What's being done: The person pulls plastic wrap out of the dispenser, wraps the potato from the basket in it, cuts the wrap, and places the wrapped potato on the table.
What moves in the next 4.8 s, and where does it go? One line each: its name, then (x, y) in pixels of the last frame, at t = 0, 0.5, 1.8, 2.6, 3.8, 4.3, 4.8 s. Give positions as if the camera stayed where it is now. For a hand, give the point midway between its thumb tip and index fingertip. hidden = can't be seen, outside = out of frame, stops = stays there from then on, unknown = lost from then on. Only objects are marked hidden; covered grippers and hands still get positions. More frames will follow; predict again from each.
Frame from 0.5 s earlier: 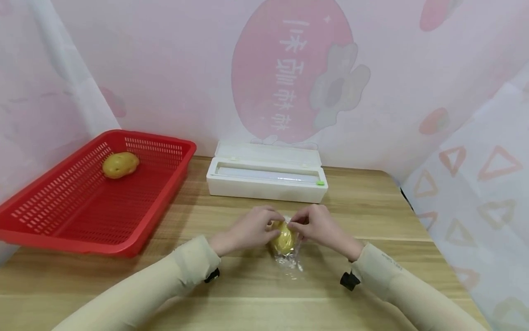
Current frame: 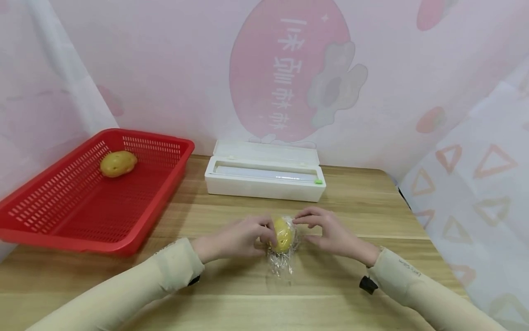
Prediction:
left hand: (261, 248) (267, 254) (272, 231) (272, 233) (271, 231) (269, 228) (273, 230)
right hand: (288, 229) (283, 237) (275, 232) (275, 231) (278, 230) (281, 223) (275, 226)

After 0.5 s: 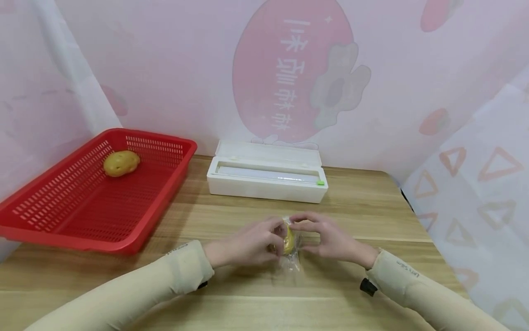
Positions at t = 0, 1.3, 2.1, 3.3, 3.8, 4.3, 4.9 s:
left hand: (269, 255) (274, 232) (274, 234) (272, 232) (271, 229) (275, 231) (272, 224)
right hand: (285, 238) (276, 233) (277, 232) (280, 231) (283, 224) (276, 227) (277, 229)

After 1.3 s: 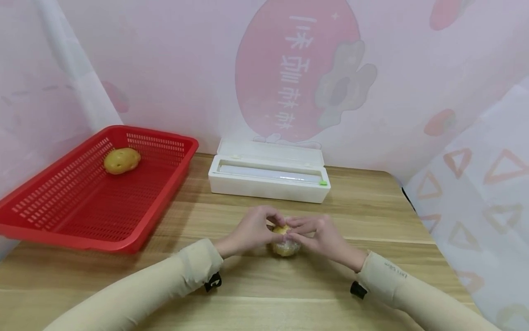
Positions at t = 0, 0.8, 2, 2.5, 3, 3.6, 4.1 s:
left hand: (275, 232) (276, 234) (274, 233) (273, 229) (277, 231) (274, 225) (263, 216)
right hand: (278, 234) (279, 233) (282, 231) (285, 225) (278, 228) (279, 230) (283, 217)

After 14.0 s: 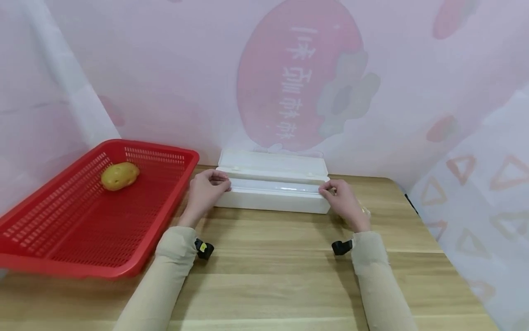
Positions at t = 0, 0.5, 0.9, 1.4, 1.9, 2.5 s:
clear plastic wrap sheet: (274, 188) (275, 188) (275, 187) (275, 188) (277, 178) (282, 160)
left hand: (219, 178) (219, 178) (218, 177) (218, 176) (217, 163) (216, 132)
right hand: (309, 190) (311, 189) (311, 187) (311, 189) (315, 172) (326, 141)

